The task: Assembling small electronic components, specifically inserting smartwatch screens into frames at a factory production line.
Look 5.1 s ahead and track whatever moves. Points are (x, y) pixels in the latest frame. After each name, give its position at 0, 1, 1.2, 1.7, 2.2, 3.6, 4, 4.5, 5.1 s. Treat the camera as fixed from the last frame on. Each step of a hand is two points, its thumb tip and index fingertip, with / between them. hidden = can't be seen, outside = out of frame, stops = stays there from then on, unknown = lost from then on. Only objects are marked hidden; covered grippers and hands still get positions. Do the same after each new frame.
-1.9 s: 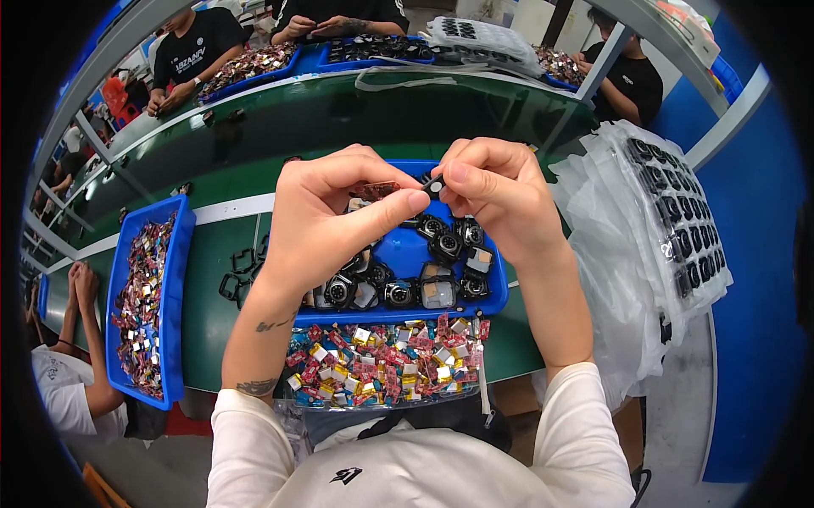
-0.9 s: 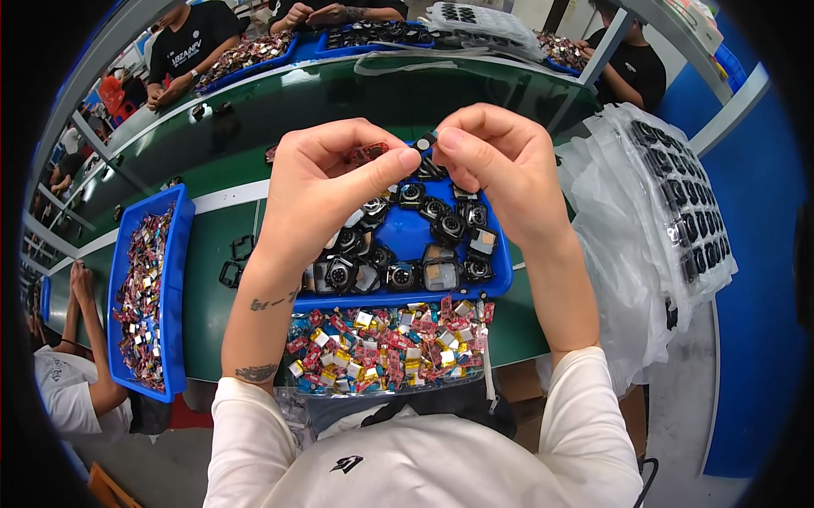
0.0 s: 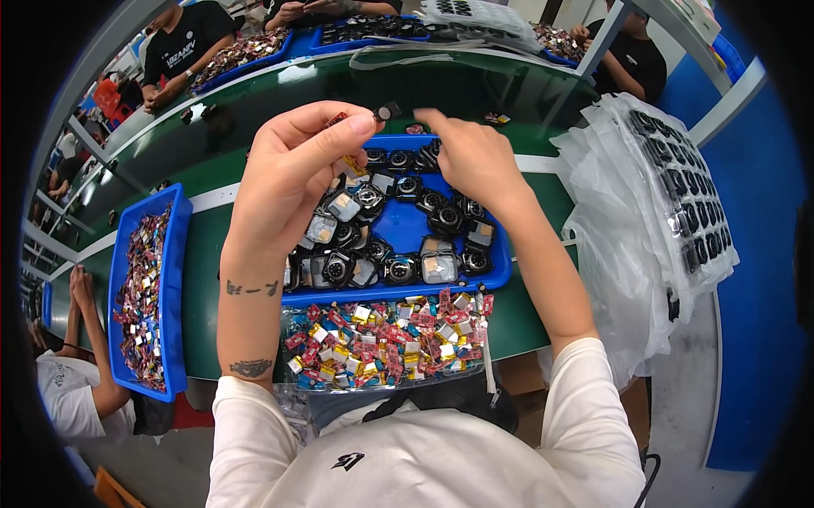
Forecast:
red circuit board with battery: (341, 122) (306, 129) (302, 129) (289, 127) (338, 141) (361, 164) (364, 149) (366, 145) (388, 125)
black smartwatch case: (431, 202) (389, 230) (388, 229) (384, 142) (409, 125) (380, 148) (370, 140) (363, 138) (392, 127)
right hand: (430, 155)/(428, 129) (394, 249)/(368, 215) (400, 244)/(377, 211) (402, 142)/(402, 122) (418, 130)/(413, 105) (425, 130)/(417, 79) (431, 126)/(415, 110) (430, 122)/(422, 107) (422, 135)/(425, 108)

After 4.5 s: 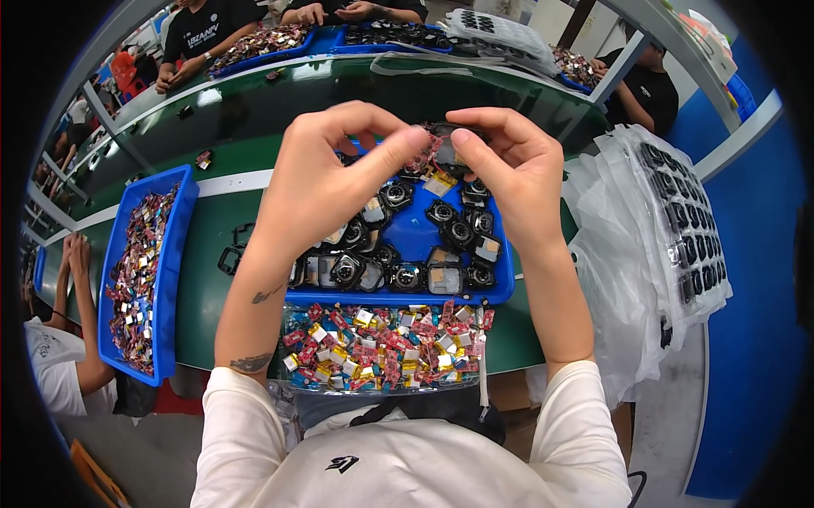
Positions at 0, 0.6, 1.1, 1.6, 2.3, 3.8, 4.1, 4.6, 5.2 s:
red circuit board with battery: (426, 151) (450, 135) (495, 114) (511, 132) (531, 159) (531, 159) (531, 159) hidden hidden
black smartwatch case: (443, 145) (459, 140) (499, 113) (542, 157) (531, 161) (531, 161) (531, 161) hidden hidden
black watch case with red circuit board: (493, 135) (493, 135) (493, 135) (493, 135) (375, 125) (392, 149) (392, 149) hidden hidden
red circuit board with battery: hidden hidden hidden hidden hidden hidden (455, 327) (454, 223) (431, 162)
left hand: (410, 145)/(409, 139) (428, 149)/(419, 146) (378, 97)/(372, 111) (314, 66)/(346, 55) (250, 63)/(263, 41) (310, 66)/(329, 54) (353, 85)/(364, 80) (424, 197)/(426, 191) (416, 173)/(413, 159)
right hand: (458, 135)/(451, 119) (450, 147)/(456, 121) (507, 109)/(508, 107) (550, 148)/(555, 151) (390, 143)/(386, 112) (490, 165)/(487, 163) (459, 321)/(456, 305) (470, 217)/(473, 199) (452, 163)/(448, 140)

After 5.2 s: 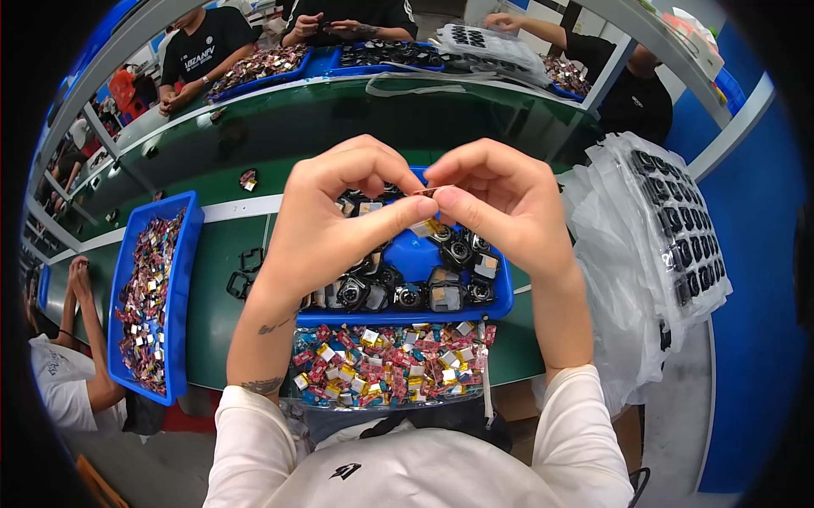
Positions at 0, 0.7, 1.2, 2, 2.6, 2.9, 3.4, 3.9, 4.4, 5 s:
red circuit board with battery: (426, 193) (387, 187) (381, 195) (358, 183) (384, 194) (386, 192) (381, 192) (380, 192) (436, 174) (437, 169)
black smartwatch case: (439, 234) (439, 234) (439, 234) (454, 180) (435, 182) (435, 184) (433, 186) (431, 190) (452, 180) (443, 173)
left hand: (413, 204)/(409, 191) (418, 197)/(416, 192) (417, 205)/(414, 201) (398, 184)/(396, 183) (407, 183)/(408, 179) (411, 183)/(409, 179) (411, 184)/(410, 179) (409, 177)/(411, 178) (419, 184)/(415, 180) (424, 176)/(418, 173)
right hand: (445, 193)/(440, 171) (453, 187)/(447, 182) (441, 182)/(443, 176) (446, 199)/(423, 187) (431, 191)/(417, 168) (429, 195)/(415, 172) (426, 191)/(413, 173) (431, 185)/(416, 168) (456, 164)/(449, 155) (450, 180)/(444, 158)

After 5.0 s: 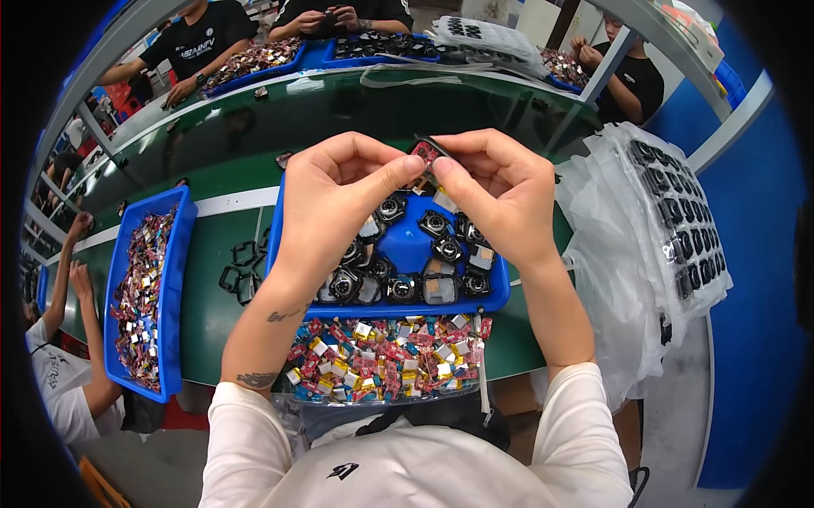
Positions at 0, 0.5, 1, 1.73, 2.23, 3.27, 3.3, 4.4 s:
red circuit board with battery: (425, 154) (508, 121) (505, 137) (493, 193) hidden hidden hidden hidden
black smartwatch case: (431, 157) (514, 122) (510, 138) (494, 196) hidden hidden hidden hidden
red circuit board with battery: hidden hidden (447, 333) (461, 318) (416, 184) (382, 194) (385, 193) (349, 188)
left hand: (413, 163)/(407, 159) (376, 119)/(361, 118) (342, 101)/(348, 94) (425, 193)/(424, 179) (422, 207)/(427, 187) (446, 209)/(436, 198) (441, 204)/(430, 196) (426, 202)/(423, 200)
right hand: (439, 165)/(434, 144) (514, 115)/(510, 120) (548, 143)/(555, 149) (496, 287)/(507, 284) (474, 120)/(481, 132) (485, 171)/(505, 149) (482, 168)/(505, 148) (453, 191)/(445, 204)

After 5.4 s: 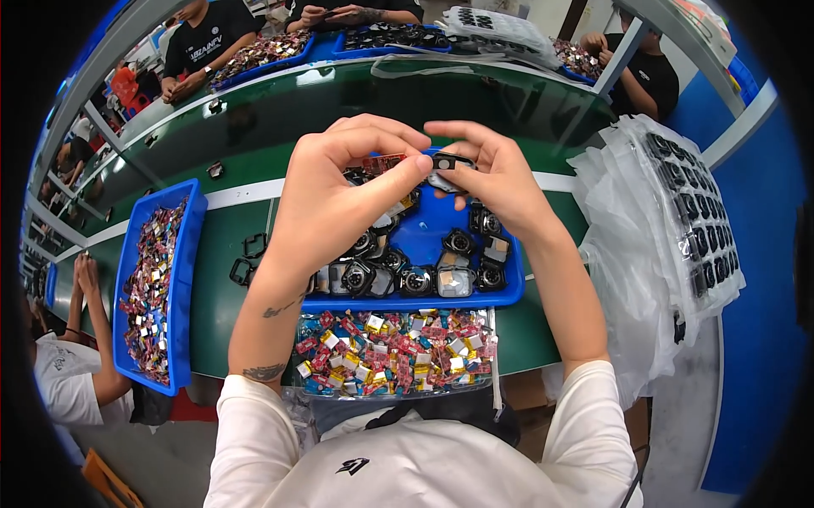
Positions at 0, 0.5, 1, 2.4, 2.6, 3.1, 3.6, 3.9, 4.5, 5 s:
red circuit board with battery: (383, 164) (388, 172) (384, 173) (455, 150) (449, 148) (450, 146) (557, 154) (552, 160) (524, 191) (524, 191)
black smartwatch case: (450, 173) (439, 173) (438, 175) (465, 154) (456, 152) (453, 151) (559, 158) (554, 163) (524, 193) (524, 193)
left hand: (420, 163)/(418, 164) (416, 168)/(414, 163) (412, 161)/(409, 160) (435, 157)/(430, 168) (436, 156)/(425, 168) (440, 156)/(415, 167) (385, 113)/(373, 128) (377, 105)/(375, 111) (371, 336)/(372, 320) (398, 359)/(400, 350)
right hand: (441, 161)/(426, 152) (427, 182)/(418, 153) (433, 168)/(420, 151) (464, 157)/(476, 141) (459, 157)/(476, 143) (459, 152)/(466, 137) (557, 148)/(561, 146) (542, 129)/(541, 129) (449, 344)/(450, 326) (420, 378)/(430, 358)

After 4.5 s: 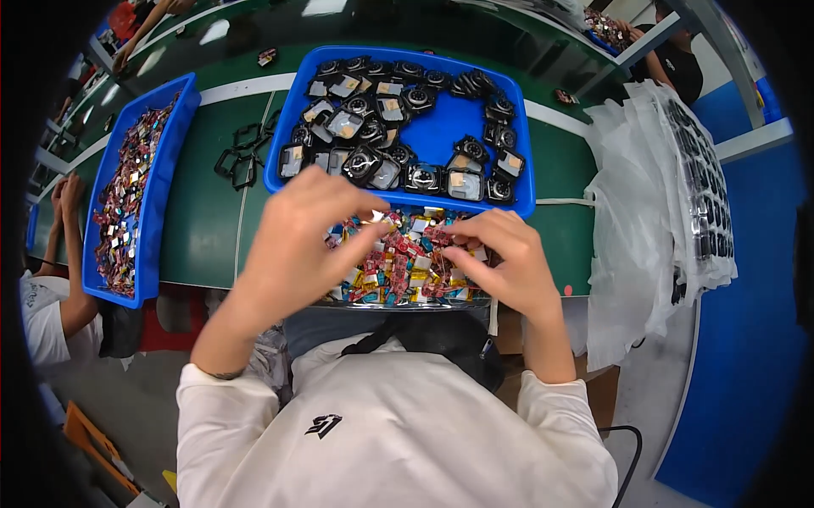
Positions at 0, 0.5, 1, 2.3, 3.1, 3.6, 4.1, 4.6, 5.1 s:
red circuit board with battery: hidden (413, 247) (419, 251) (394, 285) (386, 271) (386, 259) (382, 255) (409, 254) (418, 251)
black smartwatch case: (463, 164) (463, 164) (463, 164) (463, 164) (466, 168) (438, 235) (434, 243) (438, 245) (445, 243)
left hand: (373, 227)/(377, 206) (393, 264)/(398, 253) (406, 252)/(403, 241) (423, 294)/(422, 288) (410, 280)/(411, 279) (423, 252)/(421, 250) (419, 247)/(420, 240) (426, 253)/(426, 244) (418, 263)/(408, 254)
right hand: (453, 254)/(456, 234) (415, 291)/(430, 267) (423, 265)/(428, 253) (450, 278)/(445, 286) (480, 186)/(473, 158) (451, 232)/(448, 201) (438, 245)/(437, 215) (446, 238)/(445, 220) (451, 237)/(451, 213)

